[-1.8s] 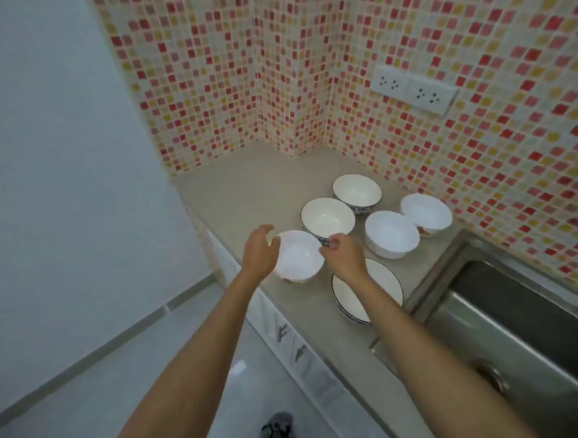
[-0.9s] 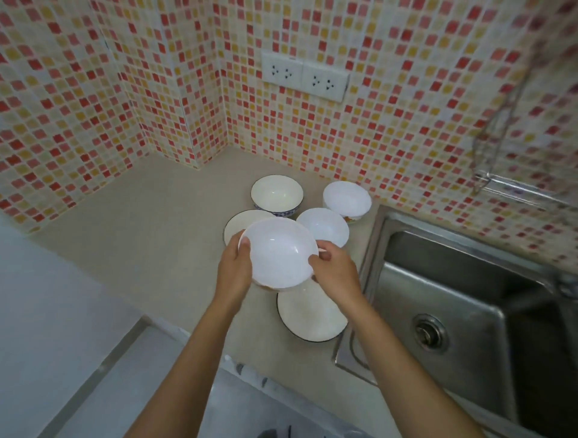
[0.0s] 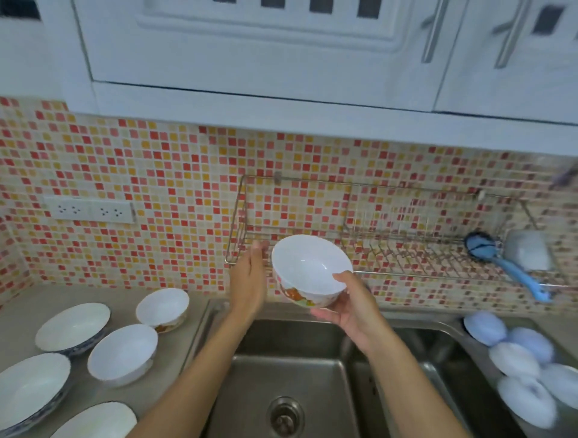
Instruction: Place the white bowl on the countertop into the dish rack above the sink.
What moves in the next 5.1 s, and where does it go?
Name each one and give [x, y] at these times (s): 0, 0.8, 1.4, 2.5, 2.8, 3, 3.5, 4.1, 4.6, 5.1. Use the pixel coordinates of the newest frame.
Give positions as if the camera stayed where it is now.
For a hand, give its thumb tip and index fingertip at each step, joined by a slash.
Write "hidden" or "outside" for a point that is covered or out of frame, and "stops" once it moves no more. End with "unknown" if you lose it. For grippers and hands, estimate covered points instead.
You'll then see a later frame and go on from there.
white bowl with floral print: [312, 270] [339, 230] [315, 240] [330, 242] stops
white bowl with floral print: [123, 354] [123, 354] [123, 354] [123, 354] [123, 354] [123, 354] [123, 354] [123, 354] [125, 354] [160, 318]
left hand: [260, 242]/[276, 241] [303, 264]/[296, 243] [301, 265]/[296, 244] [301, 266]/[295, 248] [302, 266]/[295, 247] [300, 274]/[290, 253] [222, 352]/[211, 327] [103, 358]/[90, 354] [102, 364]/[89, 362] [123, 316]/[128, 314]
right hand: [328, 278]/[329, 268] [333, 242]/[355, 219] [326, 264]/[320, 227] [328, 257]/[331, 249] [329, 258]/[331, 243] [327, 258]/[330, 243] [257, 333]/[260, 312] [144, 353]/[162, 345] [144, 359]/[155, 345] [174, 329]/[190, 316]

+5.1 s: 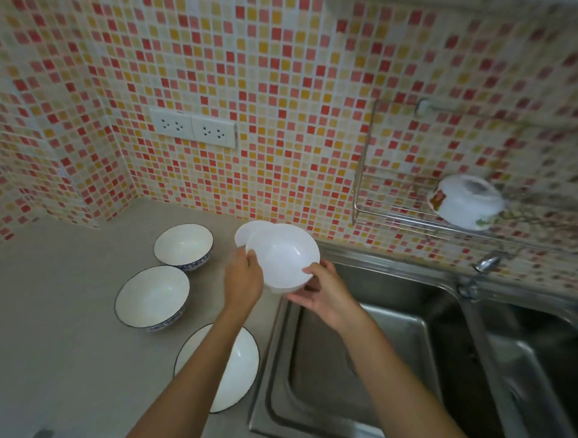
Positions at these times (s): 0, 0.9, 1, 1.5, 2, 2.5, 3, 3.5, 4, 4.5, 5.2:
white bowl with floral print: [467, 201] [467, 201] [467, 201] [467, 201] [467, 201] [467, 201] [467, 201] [467, 201] [467, 198] [468, 197] [455, 204]
white bowl with floral print: [283, 257] [497, 193] [493, 185] [423, 173] [407, 175] [406, 180] [413, 181] [414, 184] [408, 184] [406, 184] [394, 184]
left hand: [250, 249]/[250, 247] [407, 219]/[400, 190] [405, 220]/[400, 192] [404, 221]/[399, 192] [404, 220]/[399, 192] [407, 221]/[398, 192] [408, 221]/[399, 193] [419, 223]/[403, 191] [426, 201]/[412, 163] [424, 191]/[408, 154] [255, 229]/[246, 224]
right hand: [300, 272]/[307, 259] [514, 214]/[512, 201] [502, 204]/[506, 197] [420, 204]/[443, 157] [418, 207]/[415, 163] [408, 213]/[408, 174] [419, 192]/[425, 173] [442, 194]/[457, 171] [442, 210]/[468, 184] [450, 202]/[473, 182] [284, 249]/[296, 245]

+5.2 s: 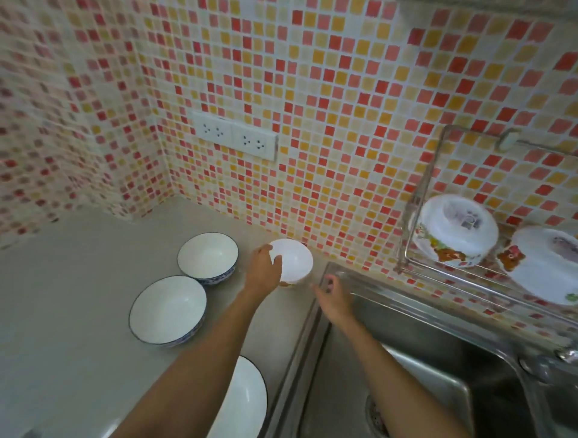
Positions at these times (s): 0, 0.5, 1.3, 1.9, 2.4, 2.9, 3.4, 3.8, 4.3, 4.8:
white bowl with floral print: [291, 261] [286, 260] [318, 276] outside outside [554, 247] [535, 257] [541, 258] [533, 254] [529, 255]
left hand: [279, 255]/[271, 246] [272, 268]/[260, 256] [292, 269]/[292, 257] [516, 286]/[499, 254] [496, 300]/[490, 276] [500, 295]/[509, 266] [502, 296]/[504, 268] [521, 291]/[517, 261] [491, 260]/[459, 201] [489, 261]/[464, 207]
right hand: [308, 281]/[322, 277] [292, 276]/[308, 269] [337, 310]/[342, 281] outside outside outside outside/[573, 247] [576, 288]/outside [552, 283]/outside [554, 284]/outside

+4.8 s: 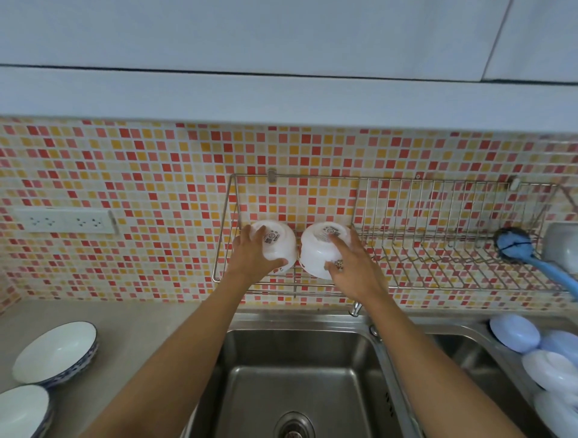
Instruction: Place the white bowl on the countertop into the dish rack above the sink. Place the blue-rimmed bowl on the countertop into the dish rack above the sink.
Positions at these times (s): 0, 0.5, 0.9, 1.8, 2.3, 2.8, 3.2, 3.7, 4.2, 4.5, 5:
white bowl with floral print: [325, 247] [327, 247] [330, 238] [331, 242] [339, 243] stops
blue-rimmed patterned bowl: outside outside outside outside outside outside outside outside [257, 299] [317, 277] [300, 226]
left hand: [285, 262]/[263, 228] [277, 253]/[267, 234] [277, 254]/[268, 235] [271, 259]/[267, 245] [218, 302]/[217, 281] outside outside [60, 417]/[85, 406] [191, 267]/[218, 268] [249, 298]/[245, 268] [246, 297]/[244, 266]
right hand: [326, 263]/[333, 232] [327, 266]/[335, 238] [331, 266]/[337, 240] [326, 259]/[344, 231] [277, 338]/[275, 323] outside/[134, 434] outside outside/[141, 420] [272, 324]/[274, 298] [326, 304]/[330, 284] [287, 254]/[318, 216]

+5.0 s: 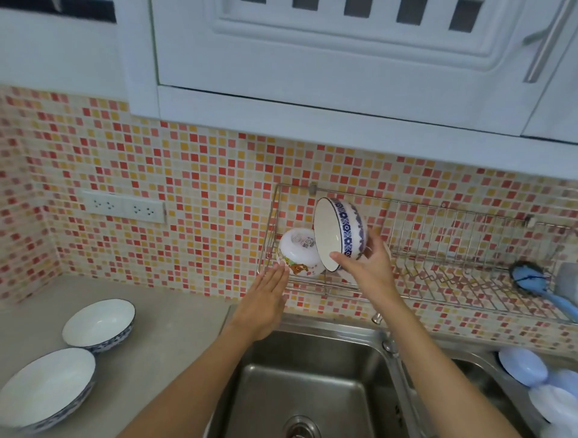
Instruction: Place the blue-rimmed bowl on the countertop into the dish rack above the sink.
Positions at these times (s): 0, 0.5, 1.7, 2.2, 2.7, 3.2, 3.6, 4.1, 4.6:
blue-rimmed patterned bowl: [340, 234] [302, 235] [295, 250] stops
blue-rimmed patterned bowl: [45, 389] [45, 389] [45, 389] [45, 389] [45, 389] [45, 389] [56, 388] [111, 366] [280, 304]
left hand: [288, 290]/[288, 263] [290, 292]/[288, 263] [290, 293]/[288, 264] [299, 265]/[293, 243] [277, 295]/[271, 265] [16, 391]/outside outside/[2, 419] [47, 371]/[52, 388] [233, 289]/[244, 294]
right hand: [332, 255]/[359, 227] [310, 262]/[315, 221] [310, 273]/[300, 238] [313, 265]/[322, 244] [309, 276]/[311, 258] [114, 376]/[132, 355] [68, 399]/[80, 382] [108, 391]/[123, 360] [290, 330]/[290, 303]

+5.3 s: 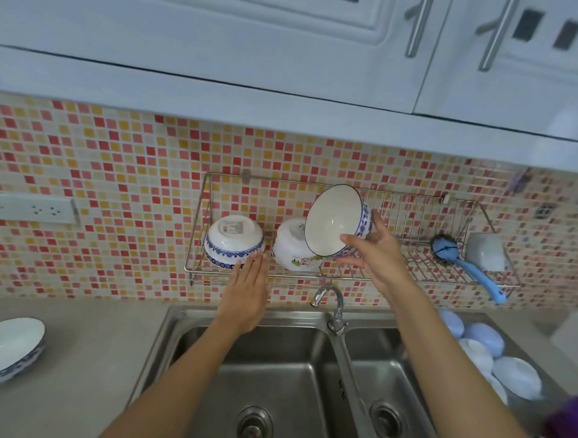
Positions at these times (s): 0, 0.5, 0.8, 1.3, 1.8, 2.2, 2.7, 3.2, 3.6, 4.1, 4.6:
blue-rimmed patterned bowl: [337, 221] [331, 214] [312, 226] [296, 235] [296, 242] stops
blue-rimmed patterned bowl: [18, 348] [18, 348] [18, 348] [18, 348] [18, 348] [18, 348] [18, 348] [18, 348] [18, 348] [3, 364] [96, 334]
left hand: [269, 283]/[263, 254] [272, 286]/[266, 254] [272, 285]/[266, 254] [272, 285]/[266, 253] [275, 287]/[267, 254] [265, 269]/[252, 238] [249, 268]/[236, 242] [40, 347]/[23, 324] outside outside [36, 335]/[52, 325]
right hand: [340, 240]/[365, 209] [319, 236]/[348, 196] [312, 253]/[317, 212] [317, 264]/[290, 230] [307, 263]/[285, 238] [295, 257]/[303, 225] [292, 259]/[314, 235] [112, 358]/[131, 325] [5, 348]/[49, 345] [10, 380]/[25, 367] [85, 346]/[105, 333]

